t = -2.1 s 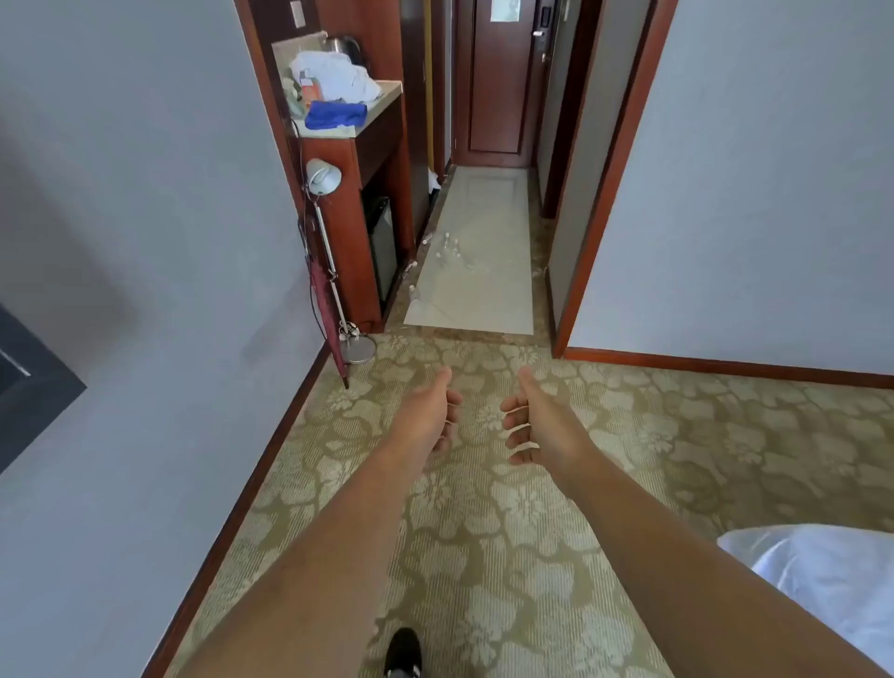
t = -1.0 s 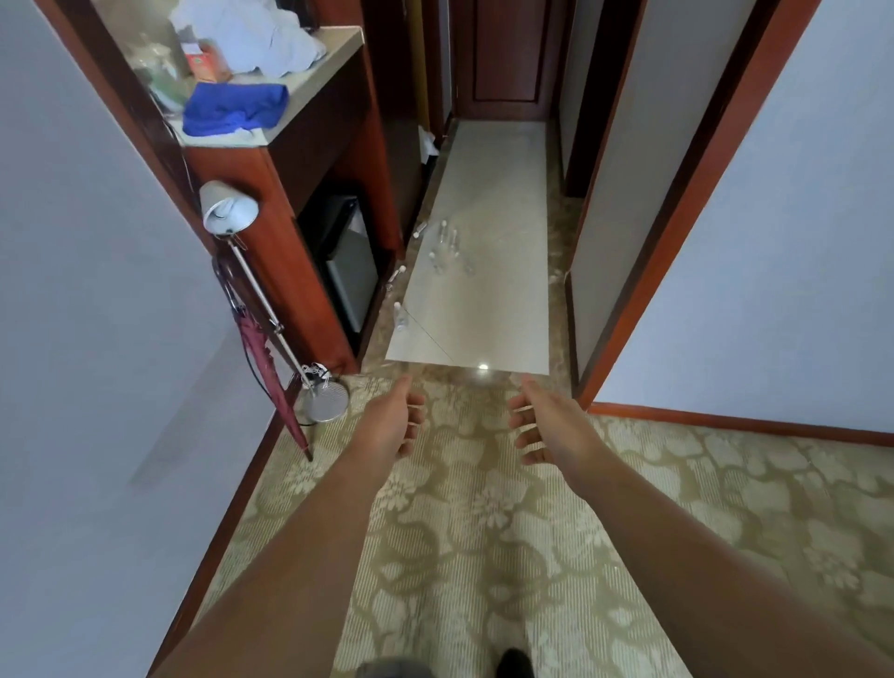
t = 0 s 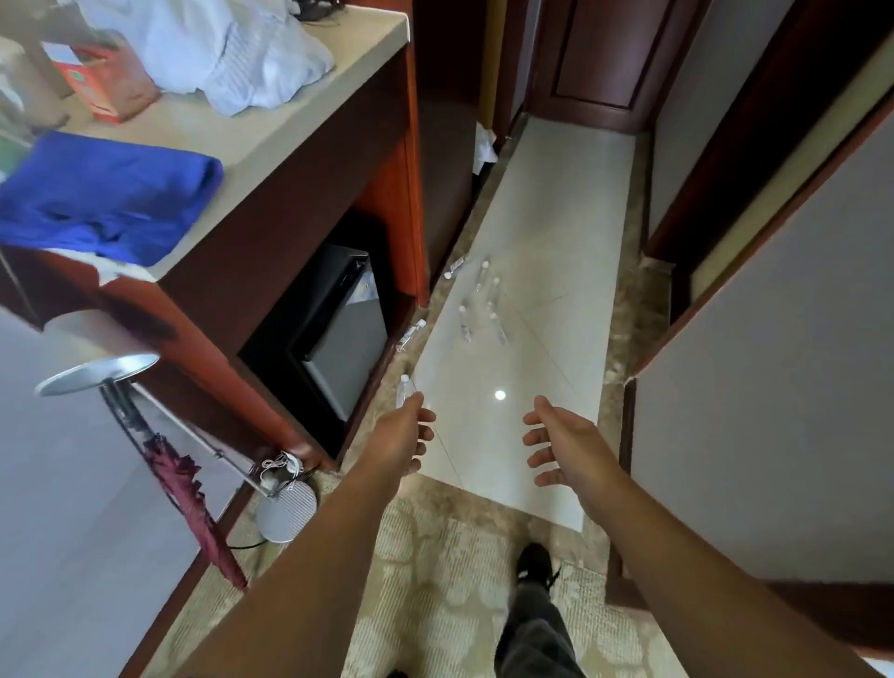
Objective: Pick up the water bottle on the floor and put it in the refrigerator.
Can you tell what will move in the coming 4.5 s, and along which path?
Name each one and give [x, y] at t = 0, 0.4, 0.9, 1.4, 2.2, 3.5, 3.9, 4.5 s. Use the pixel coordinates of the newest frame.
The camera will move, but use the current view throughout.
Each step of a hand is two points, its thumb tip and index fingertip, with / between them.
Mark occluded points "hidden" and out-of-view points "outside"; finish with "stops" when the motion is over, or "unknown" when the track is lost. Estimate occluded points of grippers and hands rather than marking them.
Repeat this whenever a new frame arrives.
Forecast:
clear plastic water bottle: [405, 390] [405, 390] [405, 390] [405, 390] [405, 390] [402, 364] [394, 354] [401, 349]
left hand: [420, 391]/[437, 417] [451, 307]/[467, 326] [415, 273]/[425, 286] [418, 305]/[421, 312] [414, 378]/[402, 383] [415, 364]/[399, 365] [400, 367]/[390, 361] [330, 364]/[312, 378]
right hand: [542, 394]/[526, 419] [548, 286]/[540, 309] [473, 229]/[470, 246] [451, 256]/[453, 269] [426, 338]/[428, 345] [408, 335]/[406, 332] [395, 352]/[388, 348] [405, 347]/[393, 340]

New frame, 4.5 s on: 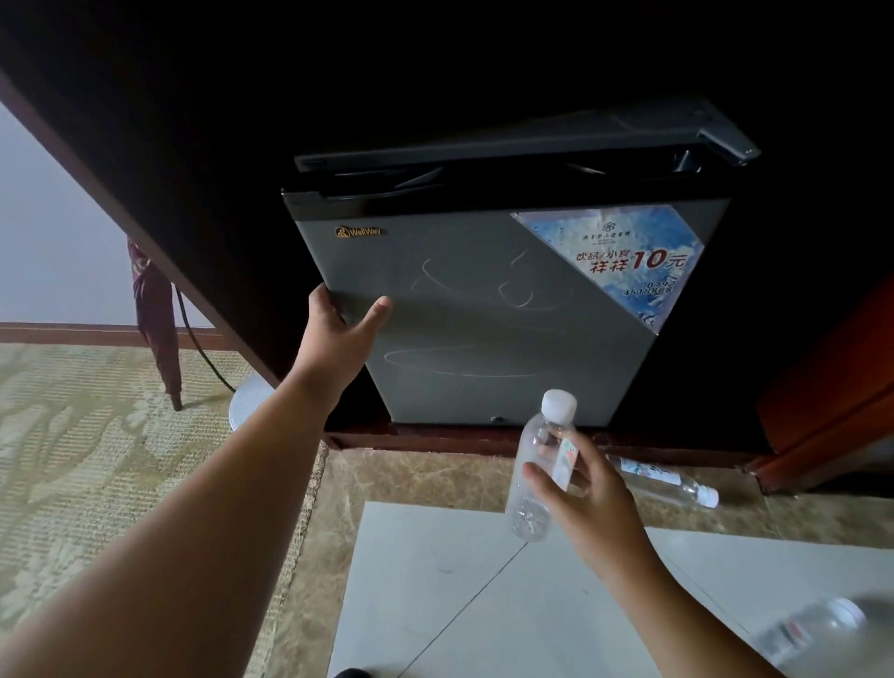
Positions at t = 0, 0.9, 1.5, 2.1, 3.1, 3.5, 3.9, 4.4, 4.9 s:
clear plastic water bottle: [542, 464] [665, 494] [438, 508] [34, 629] [269, 399] [312, 407] [370, 387] [447, 359] [443, 335]
gray mini fridge door: [506, 296] [476, 318] [491, 315] [555, 342] [644, 349] [650, 412] [692, 476] stops
left hand: [385, 302]/[349, 287] [377, 331]/[328, 318] [349, 349]/[338, 332] [205, 399]/[278, 403] [362, 416]/[351, 387] [386, 421]/[370, 401] [424, 406]/[413, 400] [475, 392]/[459, 360] [466, 354]/[439, 337]
right hand: [527, 468]/[547, 428] [636, 498]/[655, 462] [405, 531]/[422, 465] [172, 590]/[208, 493] [185, 576]/[315, 443] [207, 666]/[344, 494] [368, 444]/[391, 405] [435, 452]/[447, 422] [442, 430]/[448, 408]

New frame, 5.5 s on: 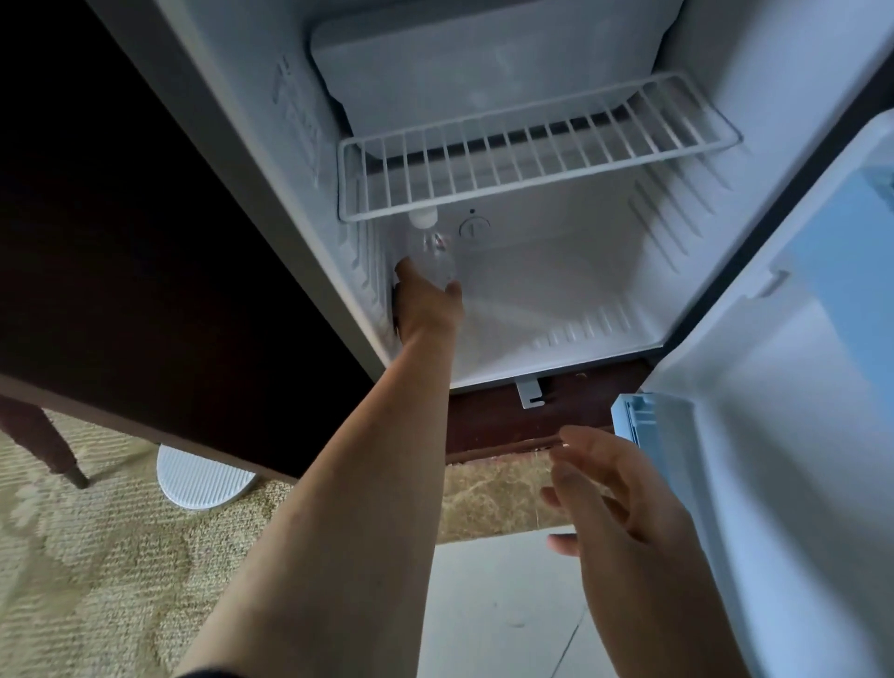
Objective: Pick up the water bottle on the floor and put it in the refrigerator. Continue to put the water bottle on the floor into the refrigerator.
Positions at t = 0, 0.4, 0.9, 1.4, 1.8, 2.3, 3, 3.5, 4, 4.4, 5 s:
clear plastic water bottle: [433, 260] [428, 230] [429, 232] stops
clear plastic water bottle: [757, 440] [757, 440] [757, 440] [757, 440] [757, 440] [757, 440] [757, 440] [757, 440] [757, 440] [757, 440] [825, 531]
left hand: [450, 281]/[409, 266] [440, 263]/[396, 251] [448, 264]/[403, 268] [462, 296]/[416, 298] [511, 331]/[511, 329] unknown
right hand: [547, 475]/[547, 444] [533, 509]/[534, 478] [534, 509]/[530, 482] [538, 506]/[530, 485] [559, 576]/[538, 571] unknown

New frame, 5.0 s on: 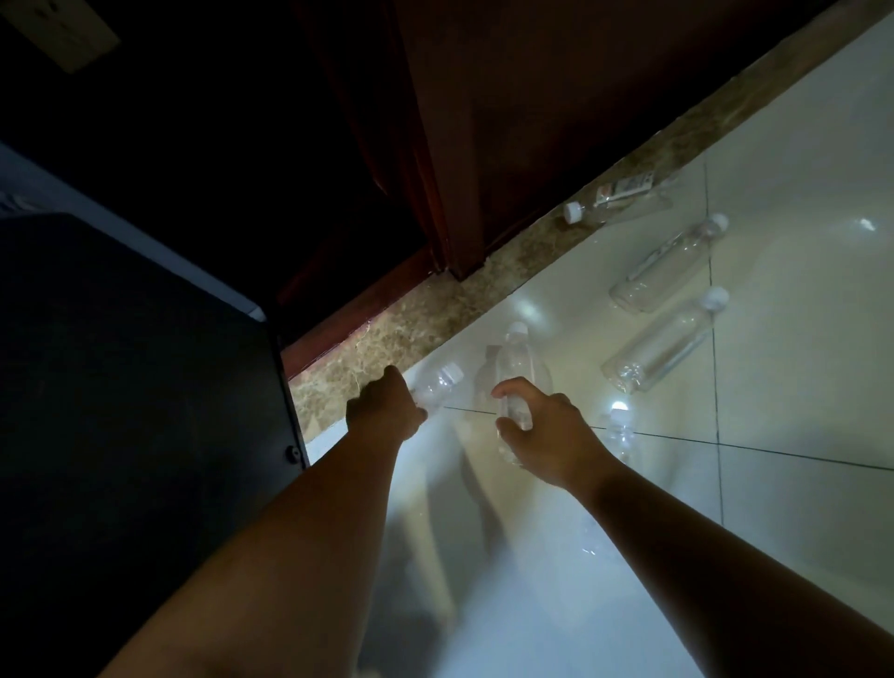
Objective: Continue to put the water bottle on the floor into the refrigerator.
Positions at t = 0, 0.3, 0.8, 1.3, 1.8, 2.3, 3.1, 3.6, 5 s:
clear plastic water bottle: [423, 391] [447, 429] [491, 459] [524, 320] hidden hidden outside outside [10, 307]
clear plastic water bottle: [517, 389] [541, 391] [594, 414] [604, 251] hidden hidden outside outside [79, 286]
left hand: [423, 412]/[393, 382] [452, 428]/[419, 422] [495, 446]/[453, 405] [540, 282]/[476, 245] unknown
right hand: [502, 416]/[492, 390] [534, 418]/[540, 337] [584, 445]/[608, 365] [612, 288]/[640, 184] unknown

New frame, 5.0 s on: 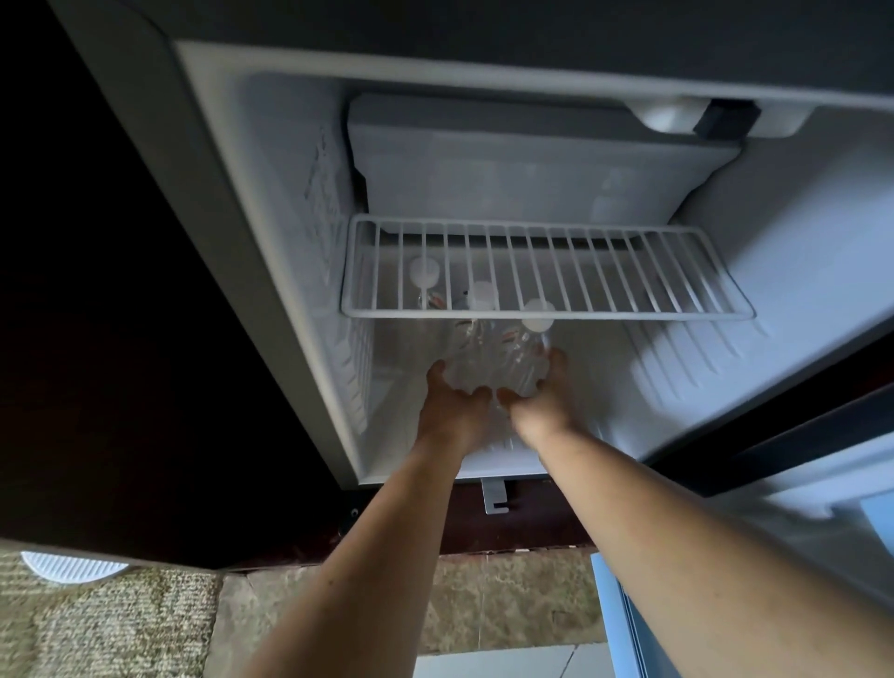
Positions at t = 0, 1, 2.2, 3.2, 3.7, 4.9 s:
clear plastic water bottle: [475, 350] [461, 314] [470, 310] stops
clear plastic water bottle: [524, 362] [515, 315] [527, 308] stops
left hand: [486, 390]/[440, 362] [479, 370]/[434, 332] [506, 504]/[578, 577] unknown
right hand: [496, 393]/[530, 353] [486, 344]/[514, 328] [561, 484]/[504, 577] unknown

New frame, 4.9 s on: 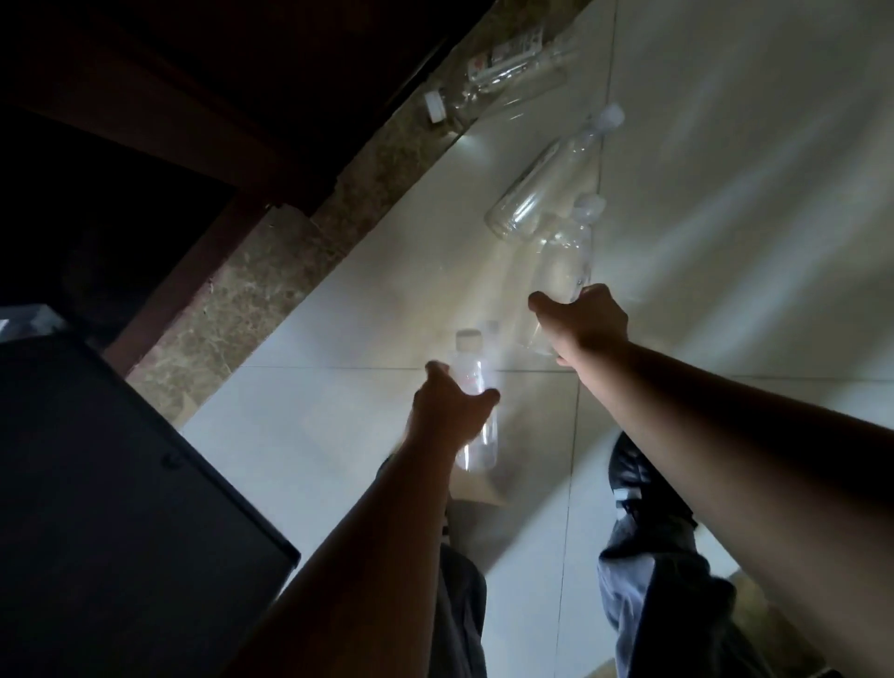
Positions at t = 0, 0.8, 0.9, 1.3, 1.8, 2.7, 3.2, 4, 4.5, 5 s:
clear plastic water bottle: [474, 400] hidden hidden hidden hidden outside outside outside outside outside
clear plastic water bottle: [562, 268] hidden hidden hidden hidden outside outside outside outside outside

